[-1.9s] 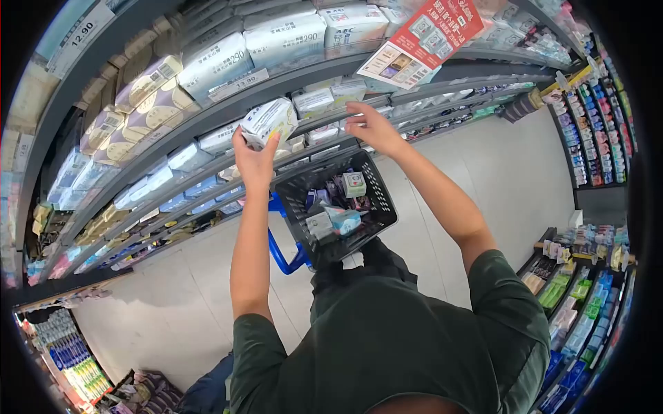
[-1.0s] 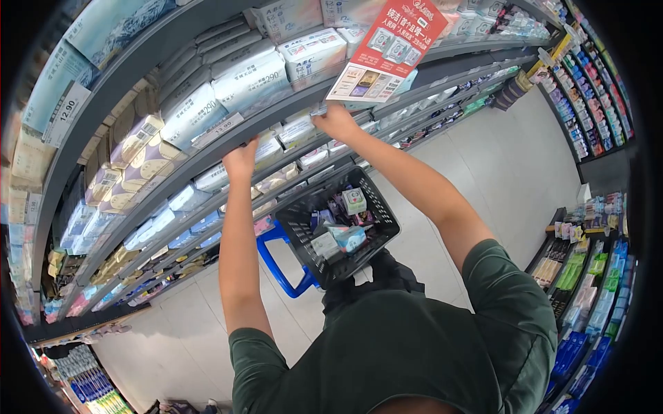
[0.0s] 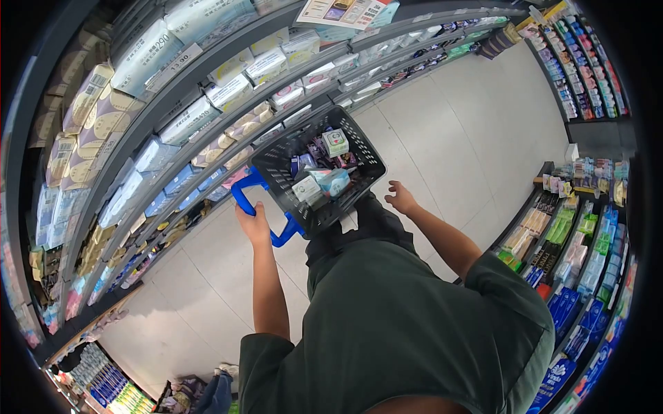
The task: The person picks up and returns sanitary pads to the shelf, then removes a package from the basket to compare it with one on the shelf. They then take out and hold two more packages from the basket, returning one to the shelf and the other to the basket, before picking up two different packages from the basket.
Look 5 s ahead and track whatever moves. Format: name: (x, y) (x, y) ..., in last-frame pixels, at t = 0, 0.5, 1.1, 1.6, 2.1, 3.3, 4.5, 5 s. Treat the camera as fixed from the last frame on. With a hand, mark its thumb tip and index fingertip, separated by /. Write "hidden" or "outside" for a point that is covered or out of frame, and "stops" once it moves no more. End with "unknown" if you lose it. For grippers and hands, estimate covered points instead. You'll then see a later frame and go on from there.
black shopping basket with blue handle: (317, 172) (325, 168) (346, 152) (369, 137) (398, 122) (432, 99) (445, 91) (440, 93)
left hand: (259, 205)/(238, 202) (263, 202)/(242, 191) (294, 181)/(270, 167) (328, 161)/(300, 145) (366, 142)/(339, 123) (419, 110)/(395, 91) (430, 96)/(409, 78) (434, 86)/(415, 76)
right hand: (385, 200)/(390, 184) (382, 210)/(387, 195) (377, 202)/(381, 189) (387, 199)/(390, 187) (384, 172)/(383, 156) (425, 134)/(426, 125) (448, 113)/(440, 105) (461, 127)/(459, 119)

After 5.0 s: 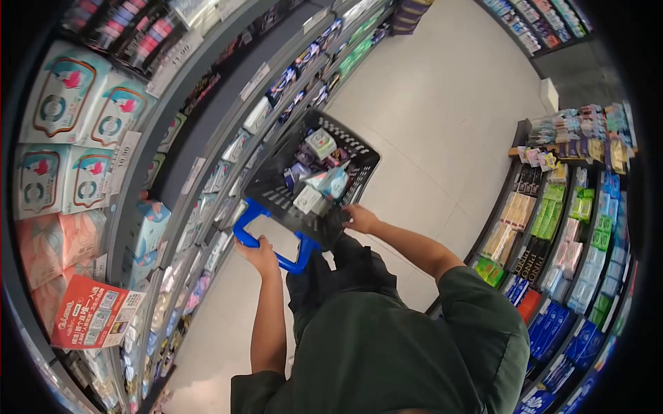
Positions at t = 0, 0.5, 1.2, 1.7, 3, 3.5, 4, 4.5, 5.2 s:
white and green pad pack: (309, 201) (311, 207) (320, 187) (295, 187) (269, 172) (258, 176) (278, 173) (252, 193) (182, 157)
left hand: (262, 238)/(239, 235) (263, 236)/(244, 232) (267, 239)/(236, 238) (271, 217)/(244, 199) (211, 225)/(223, 205) (234, 235)/(183, 220) (264, 262)/(244, 243) (206, 234)/(196, 210) (201, 228)/(185, 218)
right hand: (342, 228)/(342, 210) (317, 195)/(306, 185) (316, 194)/(318, 173) (296, 222)/(271, 176) (260, 231)/(243, 169) (254, 203)/(257, 169) (278, 160)/(247, 169) (240, 182)/(233, 176) (171, 180)/(162, 134)

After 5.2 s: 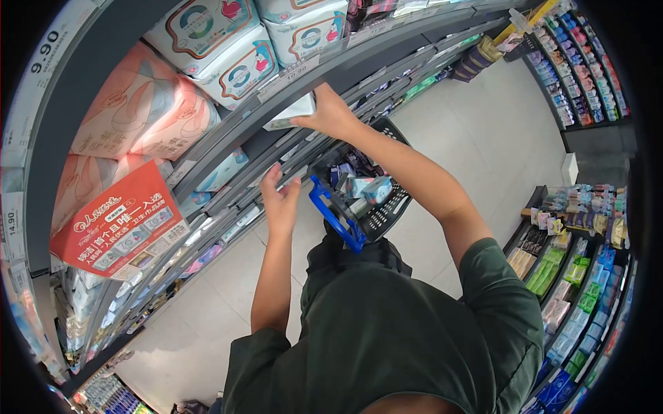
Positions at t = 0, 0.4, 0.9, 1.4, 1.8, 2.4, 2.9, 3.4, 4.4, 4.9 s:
black shopping basket with blue handle: (365, 184) (365, 184) (365, 184) (365, 184) (365, 184) (365, 184) (365, 184) (365, 184) (376, 175) (375, 175)
white and green pad pack: (290, 112) (260, 138) (259, 133) stops
white and green pad pack: (377, 150) (377, 150) (377, 150) (377, 150) (378, 144) (380, 164) (412, 160) (406, 164) (307, 100) (300, 105)
left hand: (297, 180)/(276, 167) (319, 195)/(304, 178) (340, 194)/(331, 176) (333, 194)/(327, 179) (338, 188)/(333, 180) (334, 188)/(333, 180) (402, 163)/(382, 156) (407, 177)/(374, 159) (352, 208)/(331, 196) (351, 204)/(333, 191)
right hand: (294, 123)/(302, 80) (270, 142)/(265, 113) (396, 156)/(403, 142) (391, 172)/(399, 160) (374, 157)/(386, 142) (393, 164)/(388, 164) (435, 177)/(429, 142) (442, 163)/(426, 123) (316, 94)/(319, 66) (309, 102)/(312, 77)

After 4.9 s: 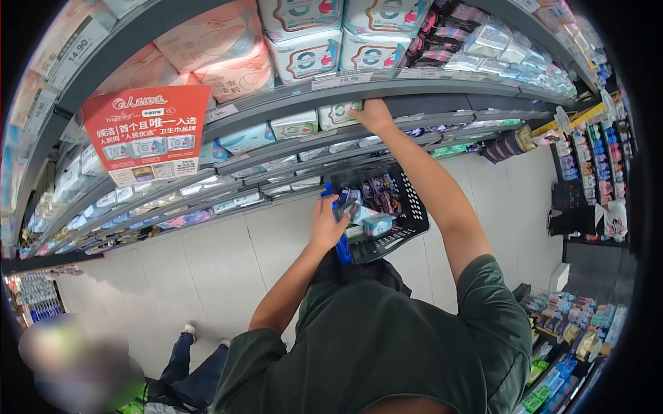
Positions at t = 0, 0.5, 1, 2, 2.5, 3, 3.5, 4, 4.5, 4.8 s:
blue and pink pad pack: (378, 223) (378, 223) (378, 223) (378, 223) (371, 227) (379, 219) (382, 226) (381, 249) stops
blue and pink pad pack: hidden hidden hidden (365, 210) (365, 210) (365, 210) (364, 212) (366, 219) (367, 218) (358, 224)
left hand: (347, 216)/(336, 198) (314, 176)/(298, 158) (316, 145)/(305, 120) (391, 234)/(385, 221) (368, 234)/(357, 232) (379, 219)/(364, 212) (379, 224)/(366, 224) (377, 247)/(358, 249) (375, 250)/(359, 251) (381, 250)/(363, 250)
right hand: (349, 115)/(360, 95) (346, 119)/(361, 98) (384, 173)/(391, 151) (397, 222)/(399, 216) (385, 229)/(388, 226) (390, 217)/(390, 224) (367, 208)/(370, 202) (358, 220)/(355, 207) (360, 221)/(357, 213) (363, 218)/(363, 213)

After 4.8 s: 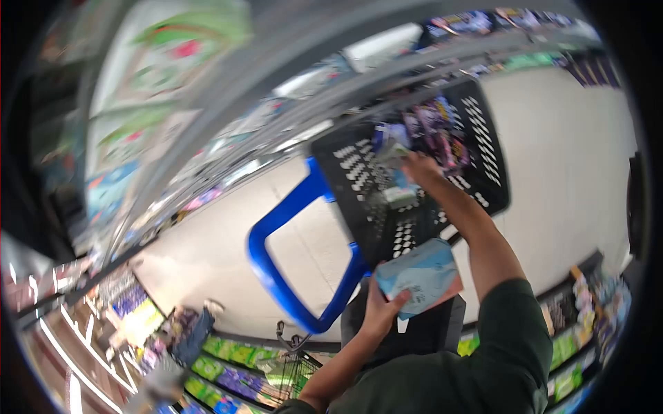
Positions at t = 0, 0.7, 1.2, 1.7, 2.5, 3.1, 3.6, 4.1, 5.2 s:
blue and pink pad pack: (418, 277) (434, 372) (304, 385) (258, 354) (251, 345) (247, 341) (243, 338) (193, 308) (99, 188)
blue and pink pad pack: (404, 181) (504, 212) (118, 258) (80, 224) (82, 217) (94, 220) (89, 233) (84, 228) hidden
left hand: (407, 294)/(388, 268) (414, 403)/(385, 349) (276, 413)/(262, 362) (233, 380)/(229, 331) (224, 368)/(222, 322) unknown
right hand: (409, 175)/(408, 165) (537, 259)/(500, 229) (185, 340)/(134, 232) (118, 260)/(58, 201) (93, 240)/(76, 183) (78, 225)/(74, 186) (77, 240)/(68, 203) (100, 270)/(108, 214) (75, 232)/(73, 161)

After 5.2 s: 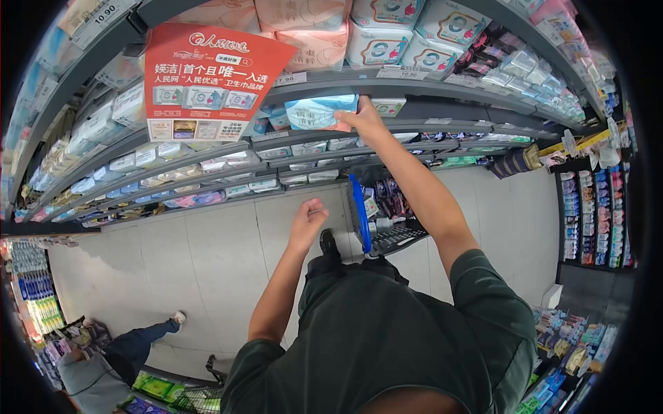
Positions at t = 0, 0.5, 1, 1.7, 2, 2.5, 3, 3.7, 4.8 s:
black shopping basket with blue handle: (394, 211) (394, 211) (394, 211) (394, 211) (394, 211) (394, 211) (394, 211) (394, 211) (420, 206)
blue and pink pad pack: (321, 113) (370, 140) (396, 156) (365, 125) (357, 121) (313, 108) (290, 115) stops
blue and pink pad pack: hidden (291, 111) (284, 113) (274, 114) (288, 116) hidden hidden hidden hidden
left hand: (324, 214)/(318, 202) (313, 144)/(305, 123) (320, 110)/(315, 84) (325, 123)/(316, 95) (331, 143)/(320, 124) (293, 112)/(277, 108) (257, 141)/(242, 135) (333, 178)/(319, 164) (376, 196)/(367, 190)
right hand: (337, 115)/(344, 97) (386, 151)/(388, 123) (411, 170)/(413, 143) (380, 139)/(386, 113) (371, 132)/(377, 109) (328, 117)/(337, 97) (307, 106)/(310, 91) (340, 125)/(351, 99) (435, 282)/(437, 277)

